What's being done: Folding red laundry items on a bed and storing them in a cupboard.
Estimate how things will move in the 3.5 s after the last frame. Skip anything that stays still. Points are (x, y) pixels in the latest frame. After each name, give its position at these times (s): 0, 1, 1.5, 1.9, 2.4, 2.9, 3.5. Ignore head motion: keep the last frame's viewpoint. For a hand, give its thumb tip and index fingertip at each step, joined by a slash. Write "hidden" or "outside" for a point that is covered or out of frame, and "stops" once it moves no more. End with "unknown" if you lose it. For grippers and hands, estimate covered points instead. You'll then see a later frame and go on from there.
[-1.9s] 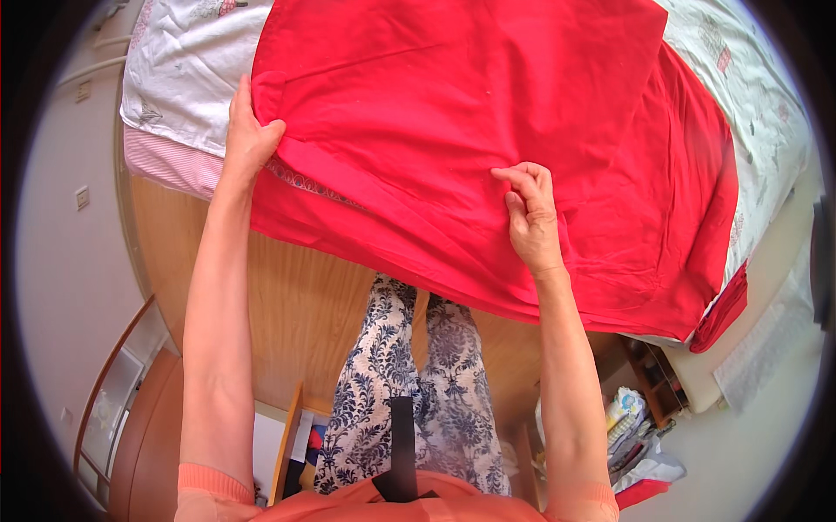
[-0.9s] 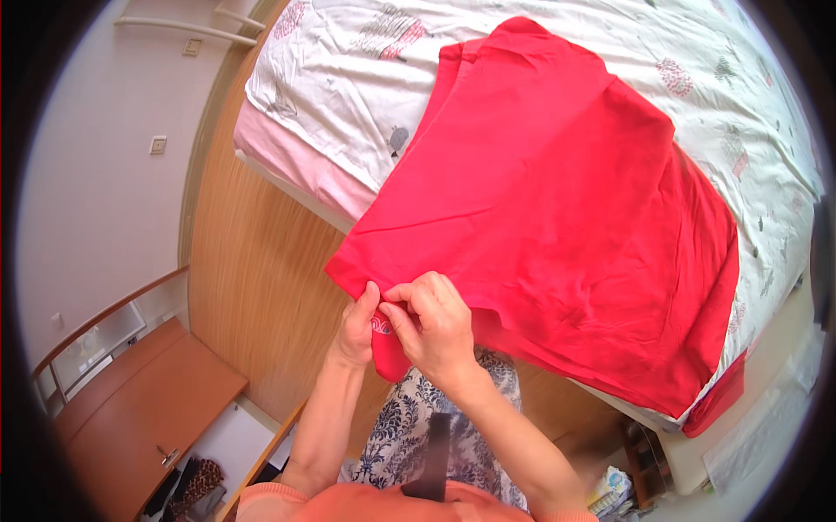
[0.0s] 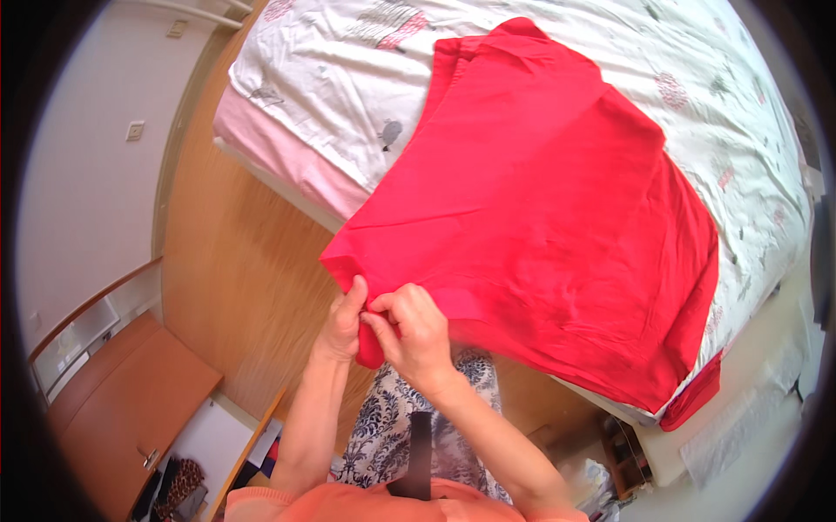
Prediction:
large red sheet: (536, 222) (555, 255) (588, 257) (580, 259) (577, 297) (561, 283) (557, 291)
left hand: (356, 277)/(385, 269) (379, 322)/(380, 277) (411, 342)/(403, 284) (375, 300)/(369, 279) (319, 267)/(316, 257) (316, 269)/(312, 258) (326, 273)/(323, 260)
right hand: (376, 314)/(386, 309) (411, 348)/(423, 316) (422, 333)/(426, 314) (652, 401)/(653, 379) (601, 475)/(604, 462) (596, 469)/(599, 457) (606, 465)/(610, 454)

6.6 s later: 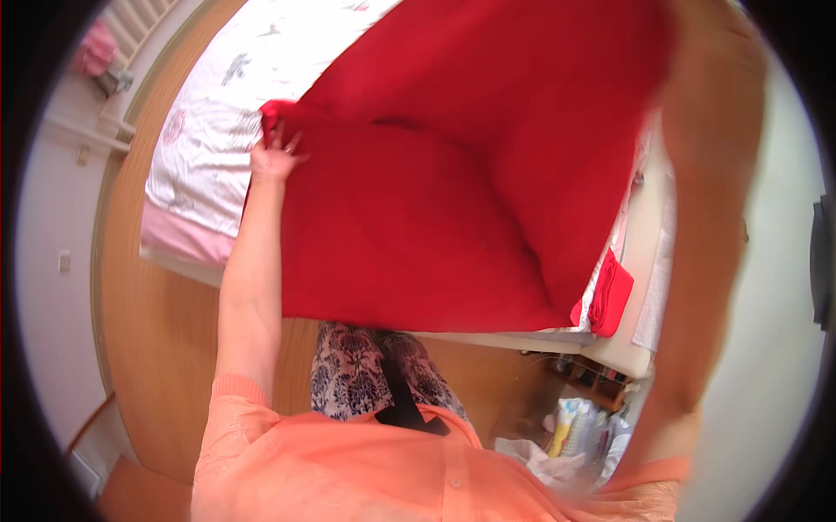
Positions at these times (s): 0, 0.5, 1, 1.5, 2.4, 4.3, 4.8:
large red sheet: (451, 163) (414, 233) (414, 233) (411, 233) (400, 222) (389, 250) (361, 283)
left hand: (262, 136)/(273, 124) (204, 195)/(214, 194) (303, 333)/(303, 332) (349, 397)/(346, 395) (461, 305)/(454, 298) (400, 462)/(364, 478) (446, 475)/(427, 482)
right hand: (349, 25)/outside (369, 321)/(367, 316) (497, 318)/(499, 316) (529, 273)/(541, 262) (510, 280)/(518, 271) (613, 488)/(596, 479) outside

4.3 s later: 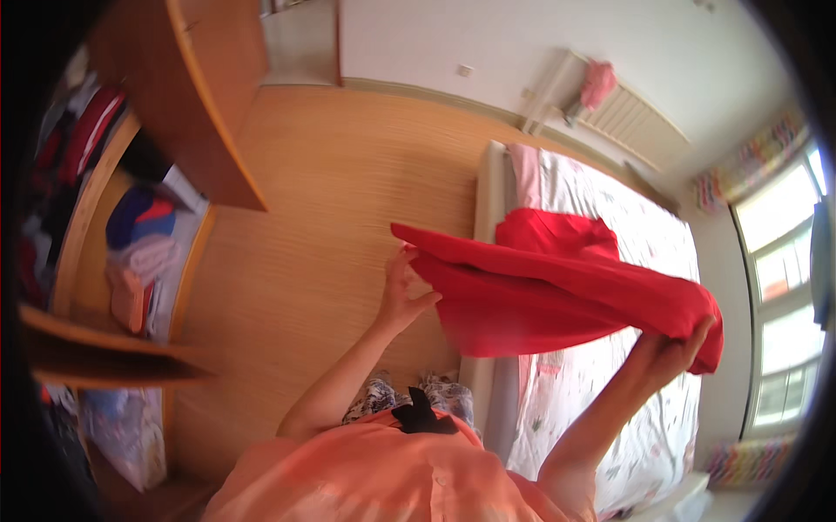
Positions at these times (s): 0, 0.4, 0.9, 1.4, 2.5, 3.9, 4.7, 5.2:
large red sheet: (555, 287) (550, 262) (499, 256) (408, 183) (177, 322) (304, 186) (375, 205) (626, 25)
left hand: (436, 296)/(410, 253) (390, 371)/(384, 341) (309, 318)/(281, 270) (161, 202)/(167, 180) unknown
right hand: (704, 320)/(695, 296) (709, 273)/(704, 257) (695, 271)/(690, 248) (732, 196)/(712, 155) (425, 325)/(424, 305) (402, 269)/(410, 245) (640, 193)/(619, 189) unknown

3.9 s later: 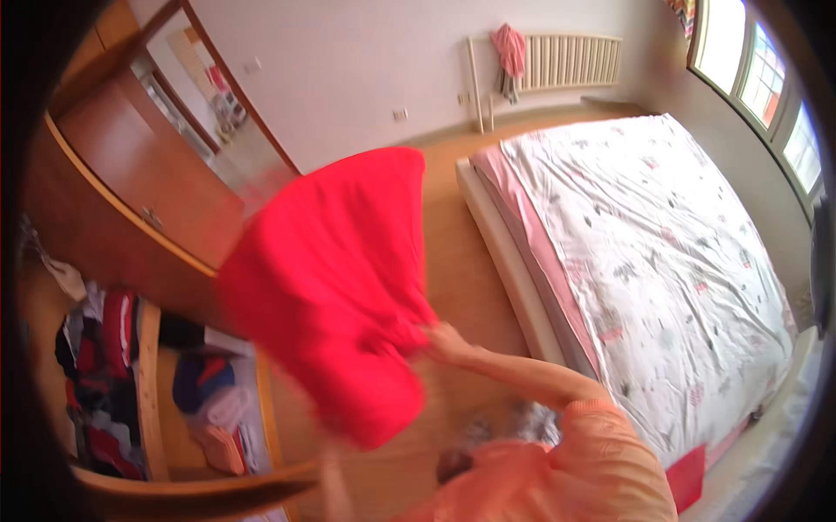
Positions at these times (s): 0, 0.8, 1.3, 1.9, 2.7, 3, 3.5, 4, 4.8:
large red sheet: (337, 287) (467, 272) outside (701, 344) (646, 325) (637, 309) (625, 302) (655, 260) (640, 268)
left hand: (298, 417)/(283, 405) (171, 253)/(180, 250) unknown
right hand: (428, 330)/(424, 308) (585, 153)/(567, 162) unknown

